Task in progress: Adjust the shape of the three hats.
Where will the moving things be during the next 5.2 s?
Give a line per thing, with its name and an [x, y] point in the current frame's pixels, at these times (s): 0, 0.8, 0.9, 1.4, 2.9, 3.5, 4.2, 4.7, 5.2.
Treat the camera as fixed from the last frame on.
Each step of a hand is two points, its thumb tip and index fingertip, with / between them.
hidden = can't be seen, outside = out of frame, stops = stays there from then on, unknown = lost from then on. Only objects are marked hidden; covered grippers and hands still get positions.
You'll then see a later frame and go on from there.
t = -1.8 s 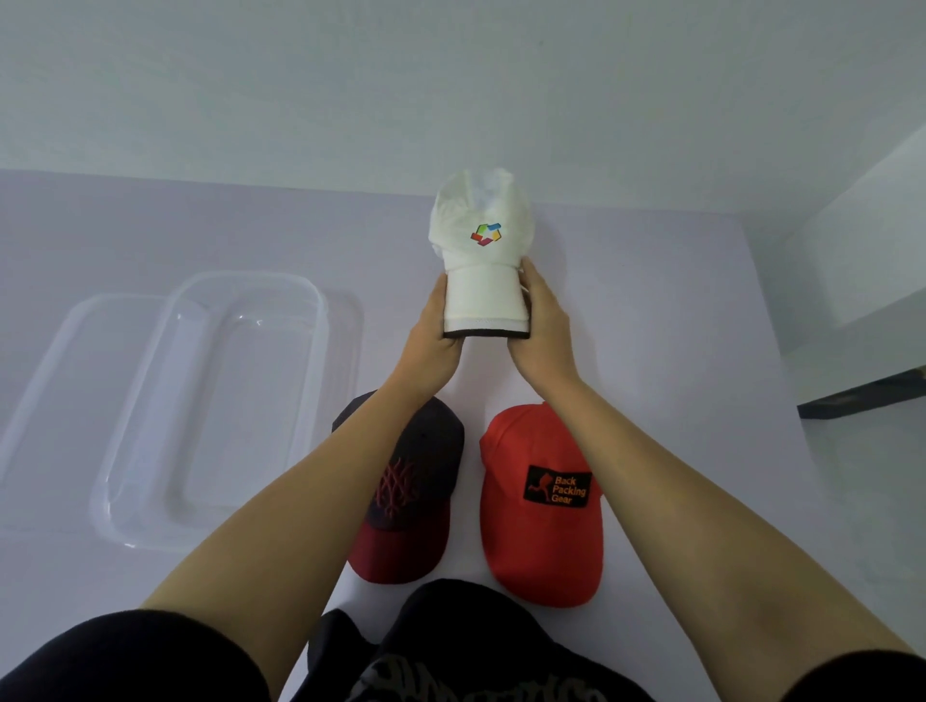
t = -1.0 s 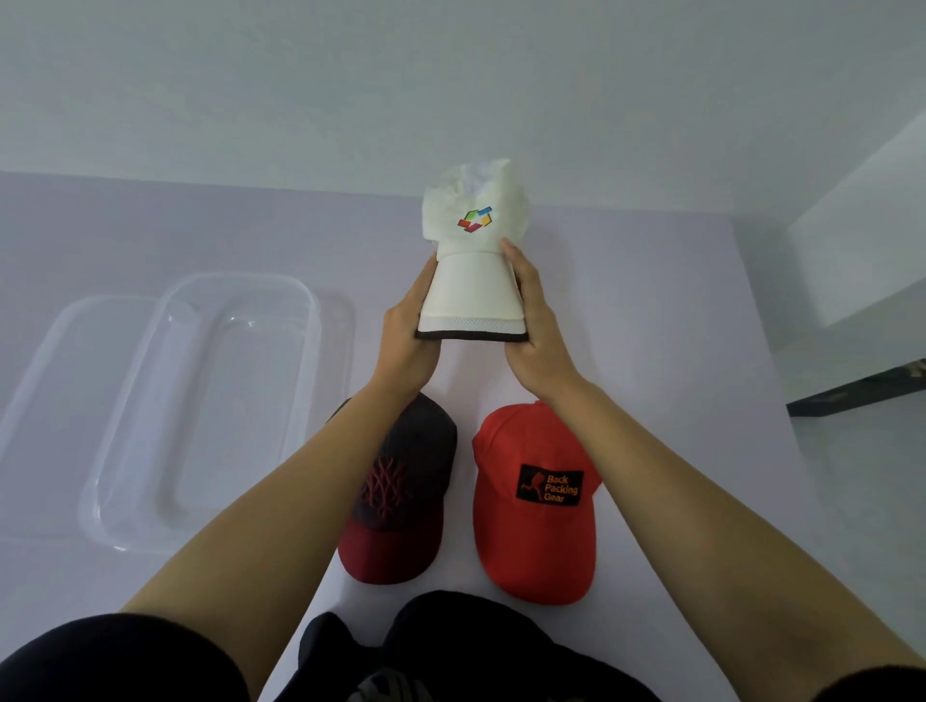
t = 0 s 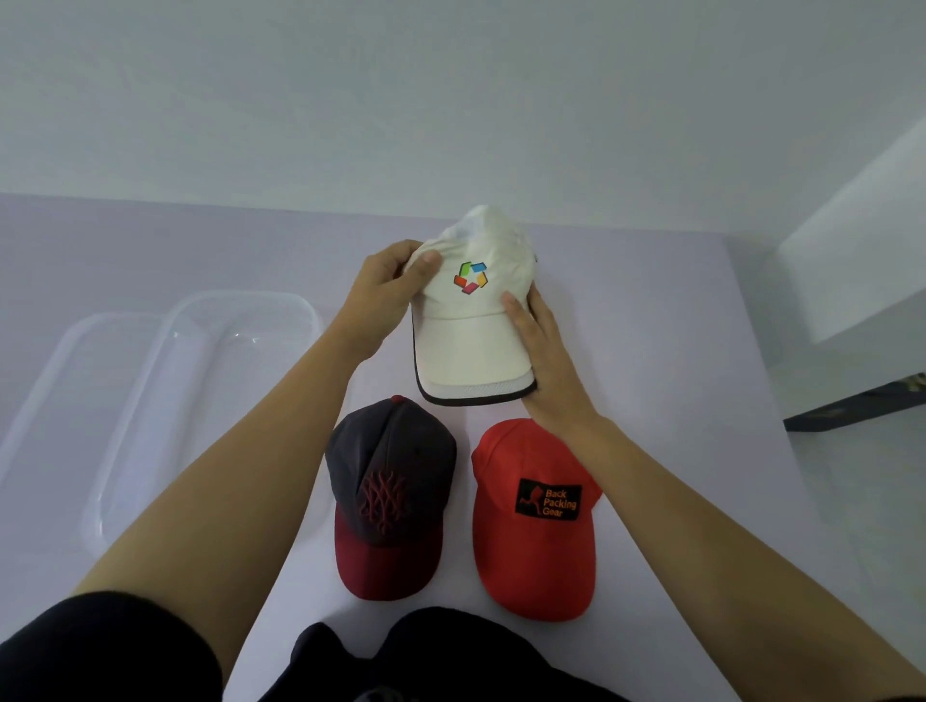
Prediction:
white cap with colorful logo: [472, 304] [469, 328] [466, 334] [467, 322] [469, 359] stops
left hand: [435, 255]/[446, 265] [445, 238]/[448, 269] [447, 240]/[451, 270] [431, 230]/[435, 259] [451, 354]/[453, 345] [441, 310]/[450, 295] [448, 309]/[443, 317] [429, 311]/[435, 311] [427, 318]/[436, 329]
right hand: [496, 361]/[504, 290] [492, 252]/[498, 284] [487, 251]/[498, 288] [520, 283]/[479, 286] [481, 364]/[501, 329] [496, 322]/[495, 301] [492, 309]/[501, 322] [514, 320]/[512, 312] [507, 321]/[507, 315]

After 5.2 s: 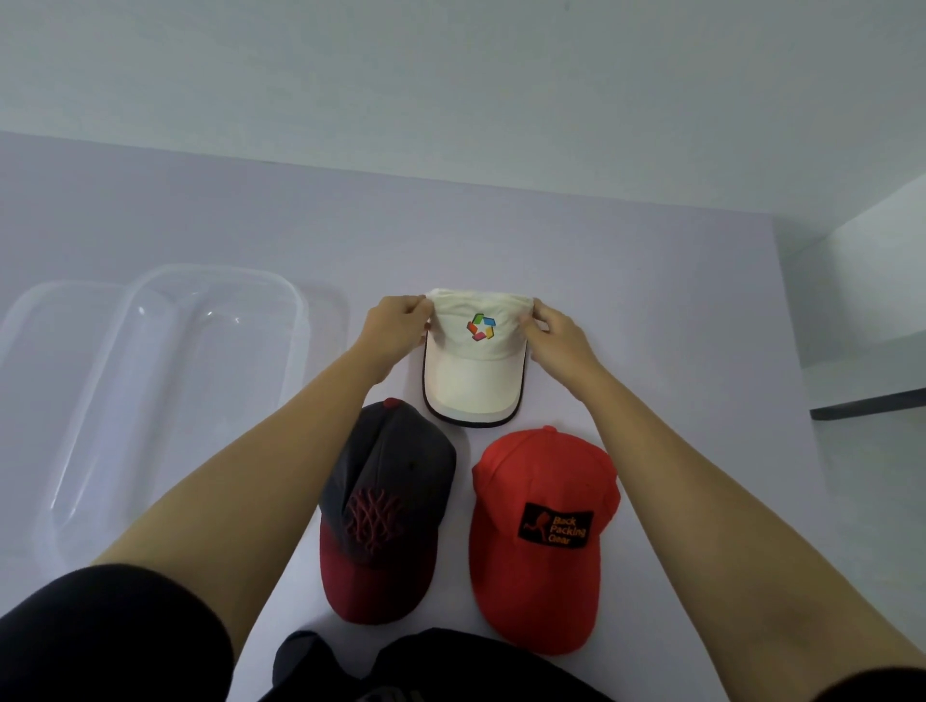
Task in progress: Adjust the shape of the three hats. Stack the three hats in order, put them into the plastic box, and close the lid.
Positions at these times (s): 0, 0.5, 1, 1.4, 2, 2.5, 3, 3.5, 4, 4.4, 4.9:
dark gray cap with maroon brim: [383, 510] [383, 510] [376, 514] [372, 518] [372, 505] [165, 473] [145, 473] [188, 463] [194, 469] stops
red cap with black patch: [540, 536] [540, 536] [540, 536] [540, 536] [540, 536] [540, 536] [540, 536] [540, 536] [540, 536] [540, 536] [544, 558]
left hand: [428, 304]/[438, 318] [388, 338]/[388, 337] [348, 499]/[359, 438] [349, 498]/[367, 437] [352, 501]/[376, 466] [153, 449]/[184, 424] [126, 464]/[165, 434] [184, 431]/[214, 399] [203, 377]/[207, 300] [456, 481]/[441, 414] [529, 512]/[530, 478]
right hand: [520, 312]/[520, 303] [508, 340]/[508, 304] [376, 512]/[418, 394] [381, 512]/[412, 400] [378, 487]/[394, 400] [206, 419]/[261, 345] [236, 514]/[283, 466] [252, 521]/[285, 472] [278, 480]/[332, 444] [556, 500]/[581, 465] [567, 537]/[570, 491]

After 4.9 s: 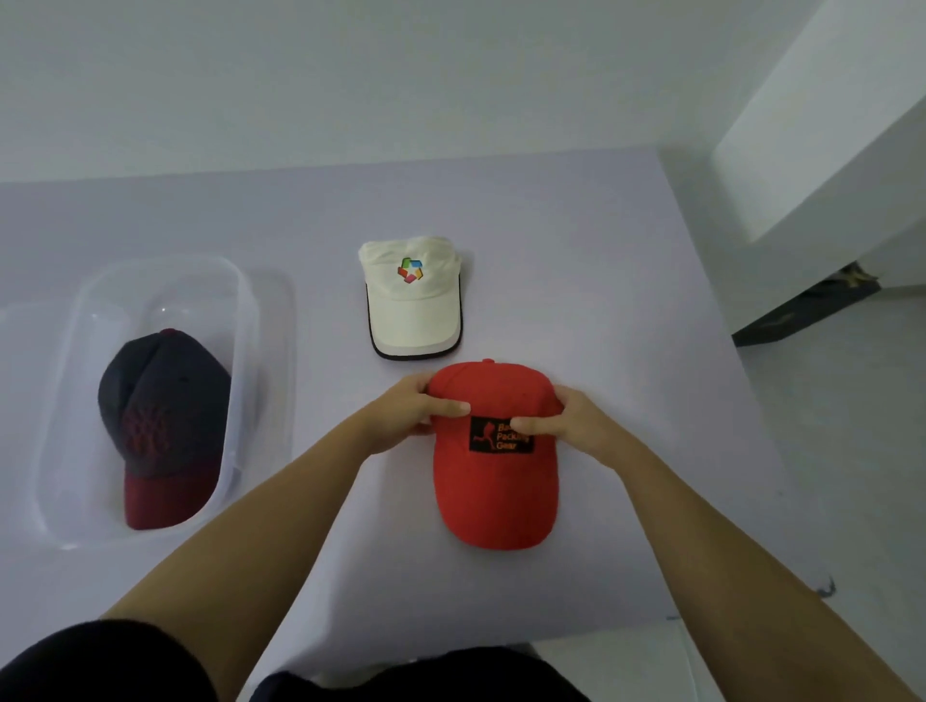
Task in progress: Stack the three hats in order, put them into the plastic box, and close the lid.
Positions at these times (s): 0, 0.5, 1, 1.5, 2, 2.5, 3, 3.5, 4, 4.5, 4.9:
dark gray cap with maroon brim: [166, 427] [166, 427] [166, 427] [166, 427] [155, 431] [83, 433] [107, 430] [123, 429] [130, 434] [121, 414] [121, 414]
red cap with black patch: [495, 453] [487, 452] [269, 427] outside outside [85, 309] [143, 328] [159, 320] [157, 324] [164, 337] [164, 337]
left hand: [471, 412]/[472, 390] [474, 416]/[482, 386] [256, 380]/[294, 339] outside outside [70, 299]/[86, 293] [114, 341]/[142, 345] [100, 319]/[112, 307] [113, 333]/[121, 320] [180, 285]/[167, 240] [355, 276]/[333, 246]
right hand: [508, 427]/[512, 398] [495, 418]/[492, 372] [291, 375]/[306, 318] [121, 261]/[161, 261] [104, 390]/[202, 317] [49, 434]/[81, 361] [74, 408]/[175, 340] [108, 377]/[207, 317] [128, 369]/[175, 324] [252, 314]/[296, 277] [408, 311]/[463, 280]

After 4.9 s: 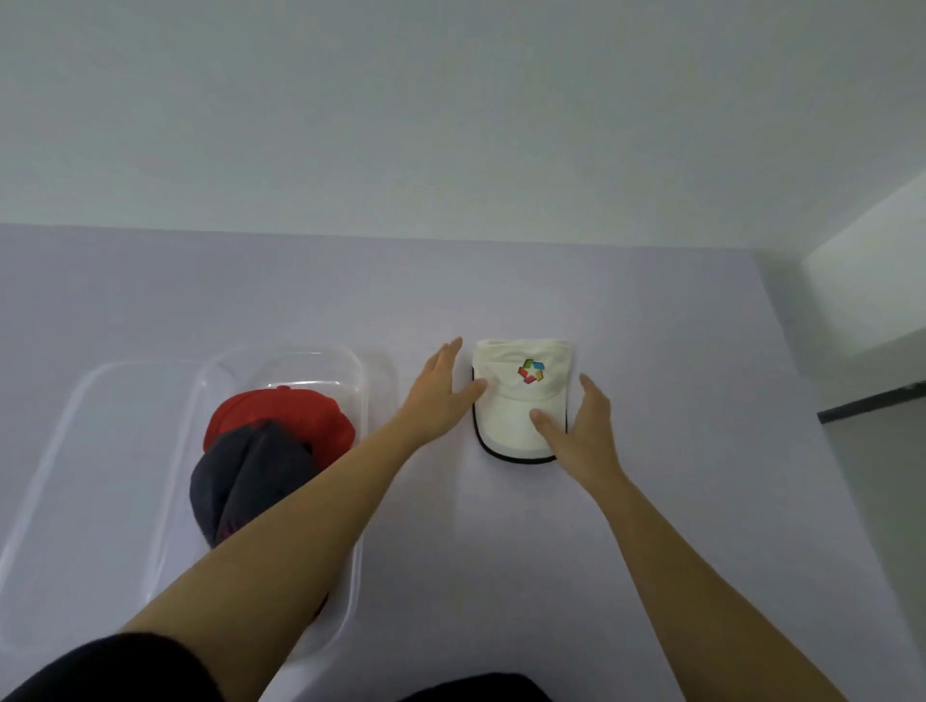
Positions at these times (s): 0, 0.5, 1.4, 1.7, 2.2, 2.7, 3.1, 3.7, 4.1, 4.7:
white cap with colorful logo: [519, 398] [522, 423] [473, 457] [365, 464] [110, 345] [183, 300] [264, 383] [287, 382] [284, 379] [269, 371]
dark gray cap with maroon brim: [249, 485] [249, 485] [249, 485] [249, 485] [252, 539] [243, 542] [242, 547] [265, 535] stops
red cap with black patch: [285, 415] [285, 415] [285, 415] [285, 415] [299, 415] [238, 426] [226, 442] [271, 427] [271, 427] [278, 411]
left hand: [487, 378]/[458, 337] [527, 398]/[497, 399] [458, 417]/[472, 394] [350, 425]/[365, 420] [71, 308]/[99, 298] [152, 269]/[162, 268] [248, 387]/[244, 395] [258, 383]/[274, 377] [244, 369]/[250, 375] [222, 412]/[221, 404]
right hand: [530, 414]/[580, 381] [532, 458]/[574, 398] [491, 437]/[456, 402] [391, 435]/[378, 403] [227, 476]/[304, 405] [207, 530]/[263, 398] [197, 542]/[247, 401] [315, 387]/[334, 378] [308, 374]/[333, 370] [311, 417]/[328, 404]

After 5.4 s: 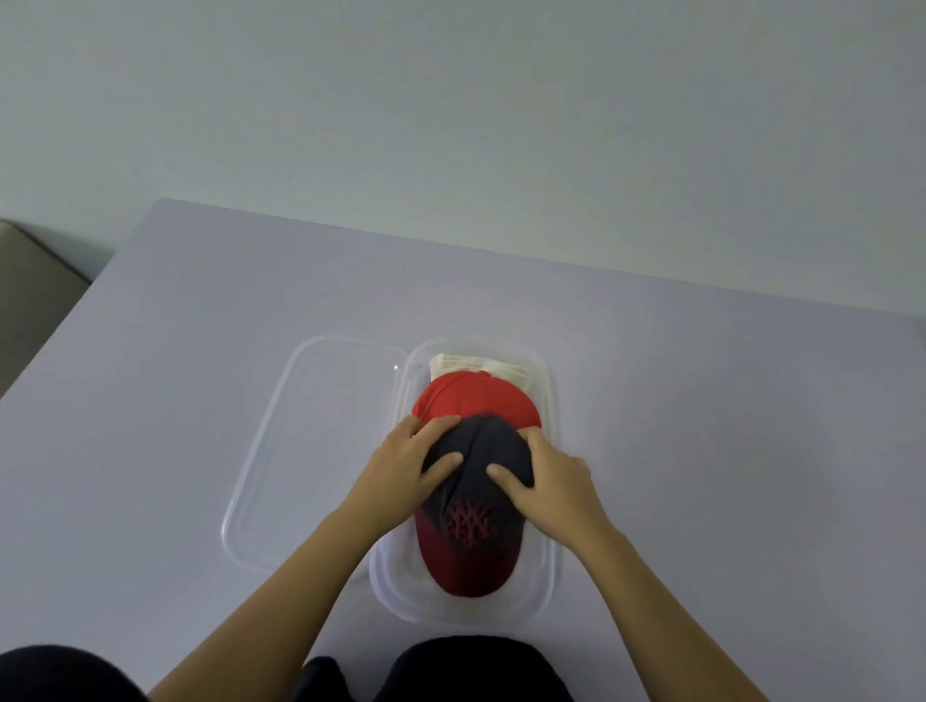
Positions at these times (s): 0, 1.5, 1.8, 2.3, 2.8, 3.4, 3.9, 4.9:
white cap with colorful logo: [479, 366] [479, 366] [479, 366] [479, 366] [479, 366] [479, 366] [505, 342] [559, 243]
dark gray cap with maroon brim: [472, 502] [471, 511] [471, 511] [471, 511] [471, 511] [471, 511] [498, 473] [547, 339]
red cap with black patch: [476, 397] [476, 397] [476, 397] [476, 397] [476, 397] [476, 397] [501, 371] [553, 264]
clear plastic box: [469, 481] [469, 481] [469, 481] [469, 481] [469, 481] [469, 481] [496, 452] [545, 329]
clear plastic lid: [317, 454] [448, 419] [474, 479] [473, 479] [471, 477] [471, 479] [498, 441] [548, 316]
left hand: [459, 453]/[453, 409] [363, 436]/[334, 364] [417, 463]/[383, 421] [415, 460]/[401, 418] [409, 464]/[399, 423] [423, 481]/[390, 426] [442, 524]/[428, 491] [500, 363]/[483, 349]
right hand: [488, 464]/[508, 441] [530, 414]/[563, 370] [538, 484]/[566, 453] [537, 486]/[562, 457] [533, 493]/[562, 462] [529, 494]/[569, 463] [543, 542]/[568, 505] [580, 383]/[593, 372]

